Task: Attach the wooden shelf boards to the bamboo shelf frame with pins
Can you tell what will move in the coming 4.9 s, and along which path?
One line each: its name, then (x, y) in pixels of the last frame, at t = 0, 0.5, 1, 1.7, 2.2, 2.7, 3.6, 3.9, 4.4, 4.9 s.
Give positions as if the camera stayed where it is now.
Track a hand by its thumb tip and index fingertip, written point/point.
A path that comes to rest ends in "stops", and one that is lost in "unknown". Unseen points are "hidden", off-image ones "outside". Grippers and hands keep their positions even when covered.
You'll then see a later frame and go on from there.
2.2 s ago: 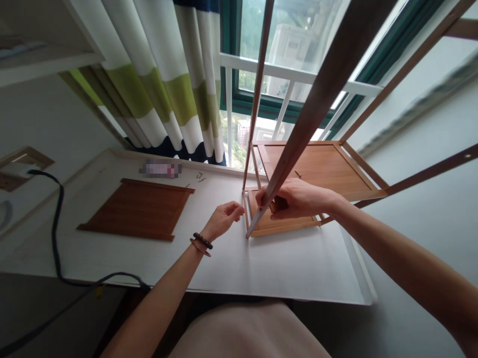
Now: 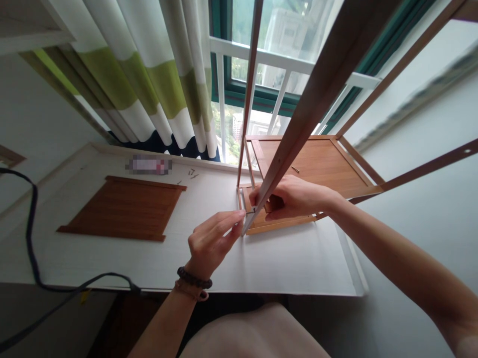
left hand: (240, 226)/(247, 217) (241, 224)/(248, 213) (243, 215)/(245, 205) (244, 221)/(253, 215) (244, 221)/(249, 214) (246, 215)/(247, 209) (245, 217)/(247, 211) (246, 218)/(252, 212) (249, 218)/(252, 211) (258, 217)/(256, 212)

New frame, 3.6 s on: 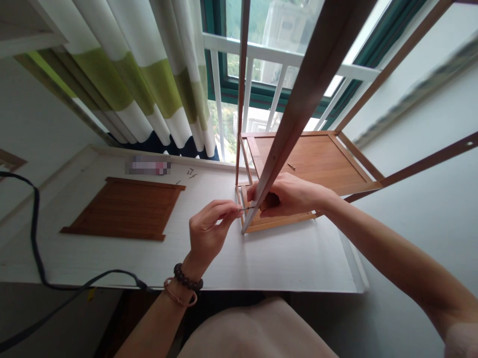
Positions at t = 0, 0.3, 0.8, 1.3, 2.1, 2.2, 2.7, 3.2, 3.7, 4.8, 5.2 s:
metal hex key: (244, 209) (247, 209) (248, 207) (248, 212) (244, 218) (244, 218) (238, 219) (243, 225) (242, 226) (246, 226) (247, 228)
left hand: (239, 216)/(240, 210) (240, 217)/(246, 211) (243, 217)/(245, 210) (252, 216)/(250, 211) (256, 210)/(255, 201) (256, 209)/(255, 202) (253, 211)/(246, 208) (255, 217)/(245, 216) (255, 217)/(245, 216) (255, 220)/(248, 217) (256, 222)/(249, 217)
right hand: (265, 213)/(252, 203) (265, 214)/(253, 204) (265, 213)/(254, 204) (266, 212)/(253, 201) (266, 213)/(251, 197) (265, 213)/(253, 198) (267, 217)/(265, 208) (267, 219)/(267, 211) (272, 215)/(267, 210) (269, 220)/(264, 210) (269, 218)/(252, 196)

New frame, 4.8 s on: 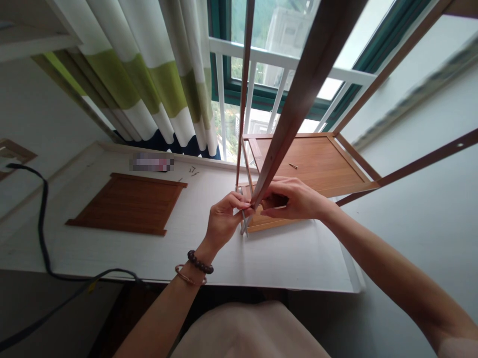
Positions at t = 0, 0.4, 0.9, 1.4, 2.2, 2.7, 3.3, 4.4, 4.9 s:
metal hex key: (244, 219) (246, 221) (245, 220) (245, 220) (247, 222) (249, 225) (245, 208) (248, 207) (250, 212)
right hand: (267, 213)/(262, 204) (266, 212)/(251, 191) (266, 211)/(253, 203) (266, 210)/(257, 204) (264, 210)/(253, 202) (265, 211)/(256, 203) (266, 210)/(255, 201) stops

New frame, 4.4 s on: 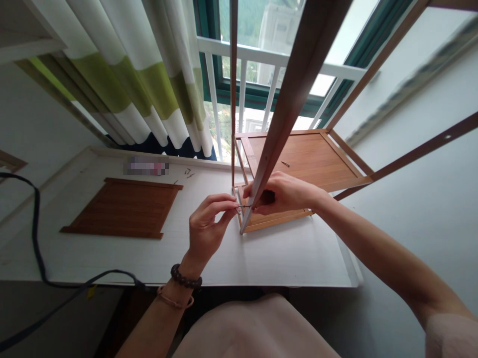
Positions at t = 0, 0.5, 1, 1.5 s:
left hand: (237, 214)/(237, 208) (239, 219)/(238, 213) (244, 220)/(247, 211) (242, 210)/(246, 207)
right hand: (259, 209)/(248, 201) (262, 212)/(245, 198) (258, 215)/(246, 193) (270, 209)/(264, 199)

